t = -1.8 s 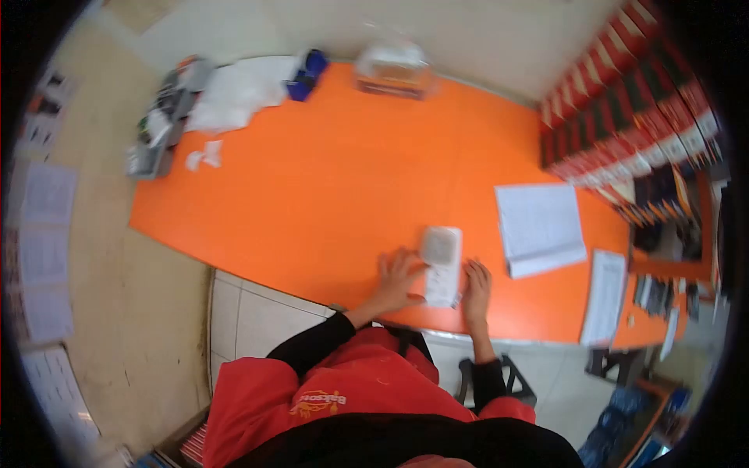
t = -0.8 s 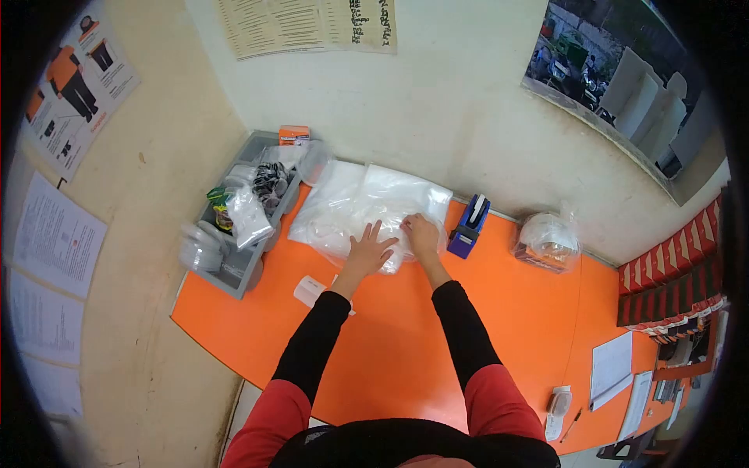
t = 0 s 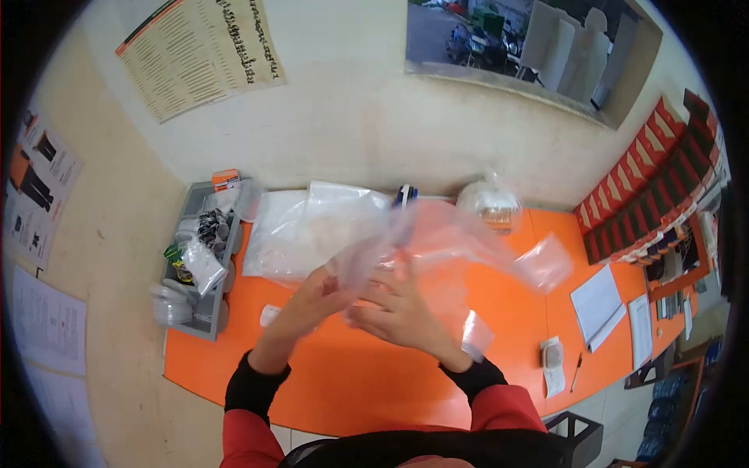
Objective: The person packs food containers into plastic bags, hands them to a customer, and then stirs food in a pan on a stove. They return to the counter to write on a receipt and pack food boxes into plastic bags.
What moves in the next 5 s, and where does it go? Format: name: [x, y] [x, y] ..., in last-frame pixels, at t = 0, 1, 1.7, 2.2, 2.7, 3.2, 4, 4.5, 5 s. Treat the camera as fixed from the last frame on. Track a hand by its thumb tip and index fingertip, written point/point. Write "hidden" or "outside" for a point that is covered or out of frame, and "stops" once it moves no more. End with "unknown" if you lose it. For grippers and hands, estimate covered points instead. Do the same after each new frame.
small lidded plastic container: [551, 353] [551, 353] [551, 353] [551, 353] [551, 353] [551, 353] [552, 356] [502, 362] [460, 376]
clear plastic bag: [427, 252] [351, 364] [502, 415] [532, 393] [506, 389] [475, 379] [482, 319] [517, 410] [479, 397]
left hand: [350, 268]/[365, 250] [232, 373]/[224, 349] [476, 396]/[468, 384] [531, 416]/[532, 408] [482, 457]/[476, 447] [459, 392]/[465, 373] [463, 372]/[464, 366] [519, 417]/[520, 409] [445, 413]/[439, 405]
right hand: [361, 318]/[364, 312] [437, 396]/[433, 400] [549, 436]/[544, 440] [541, 405]/[534, 404] [538, 347]/[541, 346] [523, 381]/[530, 369] [549, 364]/[564, 350] [509, 374]/[498, 362] [458, 386]/[472, 363]

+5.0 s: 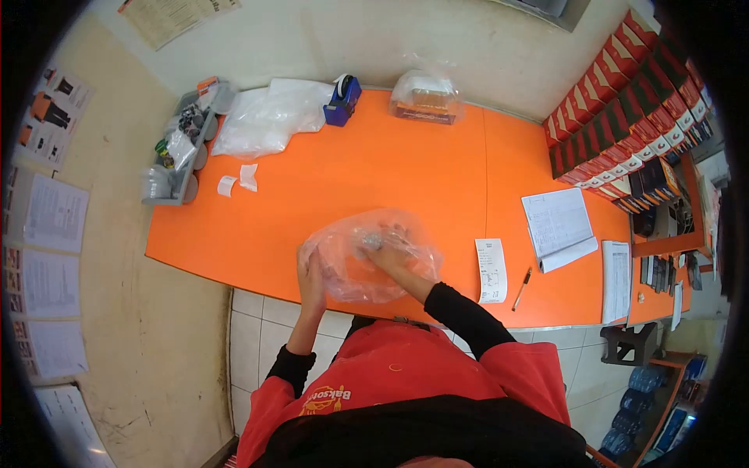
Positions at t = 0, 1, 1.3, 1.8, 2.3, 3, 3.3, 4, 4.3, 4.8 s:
short white paper receipt: [491, 270] [382, 252] [383, 230] [380, 231] [372, 235] [341, 237] [341, 237] [363, 236] [360, 237] [354, 240]
clear plastic bag: [367, 254] [368, 248] [363, 252] [336, 247] [346, 250] [336, 236] [323, 233] [358, 219] [348, 218] [344, 268]
left hand: [315, 250]/[317, 245] [323, 248]/[307, 237] [330, 263]/[314, 244] [289, 237]/[281, 228] [305, 239]/[297, 232] [280, 201]/[276, 206] [267, 212]/[264, 205] [355, 234]/[352, 217] [354, 240]/[353, 225] [340, 276]/[343, 264]
right hand: [362, 249]/[382, 230] [386, 266]/[377, 266] [369, 233]/[380, 230] [368, 250]/[375, 252] [366, 238]/[363, 249] [411, 272]/[410, 254] [402, 261]/[395, 245] [357, 241]/[362, 228] [355, 243]/[359, 225] [361, 256]/[355, 242]

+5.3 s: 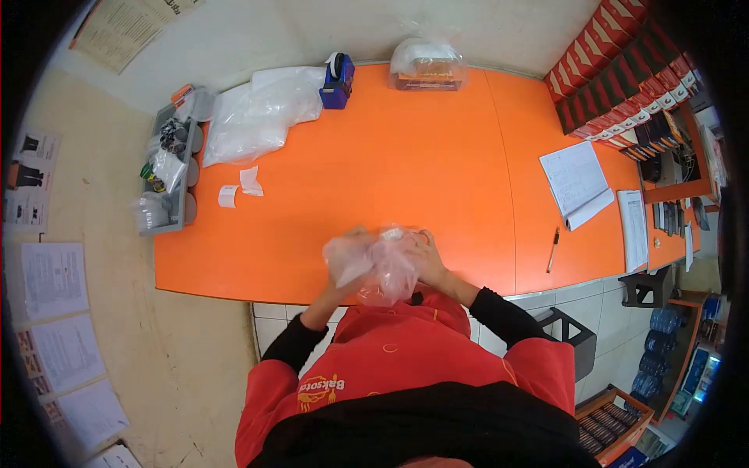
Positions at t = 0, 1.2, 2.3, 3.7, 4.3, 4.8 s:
short white paper receipt: [392, 236] [384, 263] hidden [195, 269] [190, 271] [181, 275]
clear plastic bag: [378, 263] [392, 225] [175, 299] [175, 302] [189, 301] [185, 286]
left hand: [380, 258]/[377, 246] [402, 176]/[403, 167] [199, 272]/[200, 252] [207, 279]/[207, 280] [209, 281]/[205, 279] [203, 277]/[202, 273]
right hand: [403, 264]/[395, 250] [376, 248]/[373, 239] [211, 282]/[197, 283] [169, 218]/[169, 215] [206, 266]/[206, 265] [202, 276]/[196, 271]

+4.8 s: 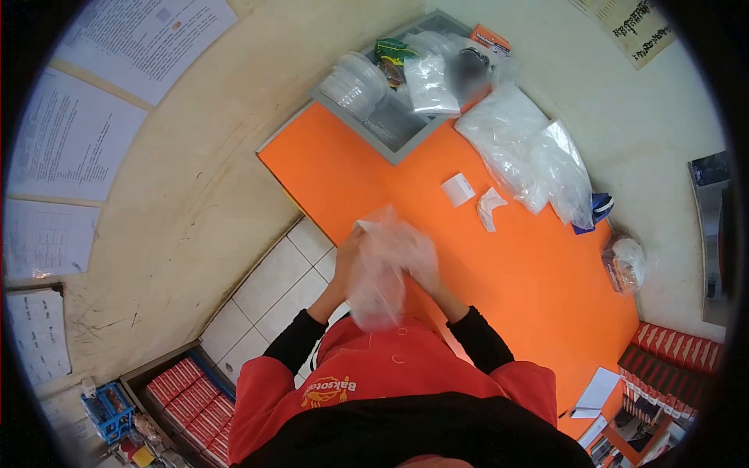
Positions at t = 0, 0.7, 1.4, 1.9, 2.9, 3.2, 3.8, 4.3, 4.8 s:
short white paper receipt: [367, 228] [391, 241] [390, 238] [403, 240] [503, 311] [523, 325] [617, 319] hidden hidden
clear plastic bag: [386, 267] [337, 228] [336, 227] [353, 255] [441, 289] [469, 325] [622, 273] stops
left hand: [377, 245]/[379, 238] [376, 247]/[378, 245] [379, 251]/[381, 244] [393, 258]/[392, 249] [442, 309]/[454, 288] [502, 341]/[521, 327] [392, 400]/[378, 387] outside outside
right hand: [388, 253]/[386, 239] [382, 261]/[378, 255] [390, 250]/[401, 245] [409, 252]/[407, 247] [475, 308]/[481, 296] [499, 351]/[508, 342] [563, 307]/[578, 303] outside outside

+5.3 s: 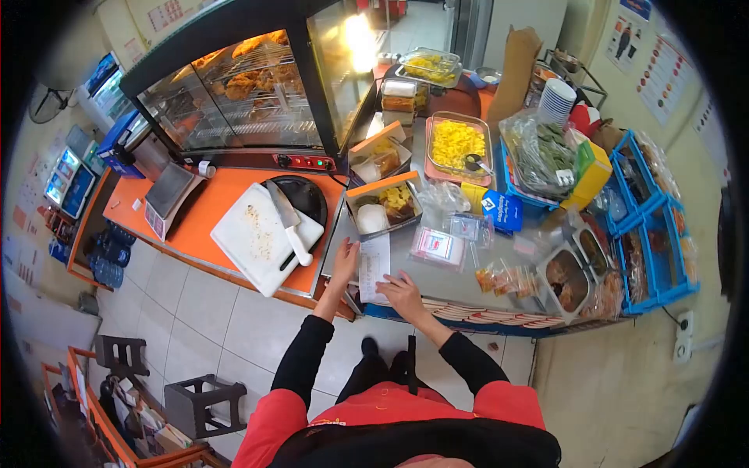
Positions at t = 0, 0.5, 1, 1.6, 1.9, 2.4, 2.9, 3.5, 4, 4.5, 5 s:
orange Mang Katsu food box: [385, 206] [385, 206] [384, 206] [383, 196] [381, 213] [310, 403] outside outside hidden hidden hidden
orange Mang Katsu food box: [379, 154] [379, 154] [376, 163] [368, 165] [364, 173] [268, 320] outside outside hidden hidden hidden
long white paper receipt: [374, 269] [380, 267] [377, 281] [398, 244] [389, 267] [364, 431] outside outside hidden hidden hidden
left hand: [356, 243]/[348, 236] [374, 255]/[357, 250] [369, 241]/[354, 244] [368, 221]/[367, 224] [360, 248]/[366, 249] [322, 437]/[319, 422] outside outside unknown
right hand: [387, 294]/[380, 287] [413, 145]/[413, 143] [398, 156]/[399, 153] [401, 162]/[398, 170] [402, 168]/[395, 177] [301, 293]/[295, 292] outside outside outside unknown

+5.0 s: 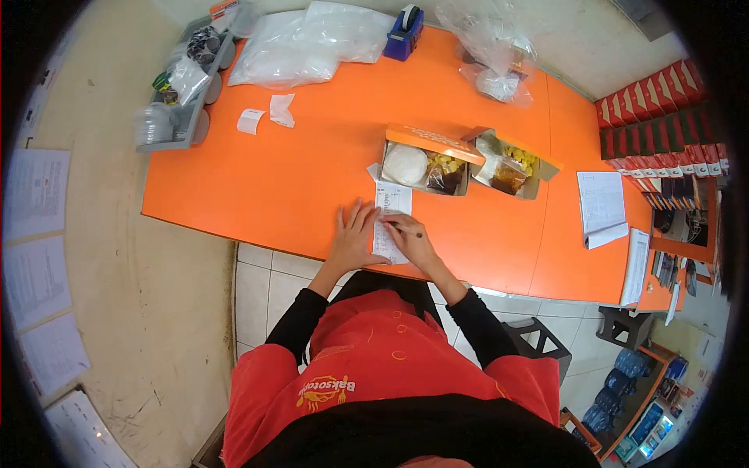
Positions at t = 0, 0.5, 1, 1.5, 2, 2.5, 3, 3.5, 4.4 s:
black pen: [403, 229] [488, 244] [465, 222] [465, 222] [465, 222] [465, 222] [465, 222] [465, 222] hidden
orange Mang Katsu food box: [428, 161] [428, 161] [426, 155] [413, 165] [406, 168] stops
orange Mang Katsu food box: [513, 165] [513, 165] [513, 165] [513, 165] [513, 165] [515, 164] [523, 167] [538, 169] [489, 41]
left hand: [388, 262]/[377, 210] [388, 262]/[375, 209] [381, 115]/[381, 109] [378, 151]/[382, 118] [367, 177]/[381, 150] [484, 134]/[484, 119] [487, 130]/[495, 112] [479, 170]/[499, 138] [322, 47]/[317, 42]
right hand: [393, 222]/[391, 217] [486, 235]/[486, 220] [486, 161]/[489, 153] [454, 192]/[469, 166] [434, 210]/[445, 188] [551, 169]/[556, 159] [556, 177]/[554, 170] [526, 209]/[546, 187] [348, 42]/[341, 41]

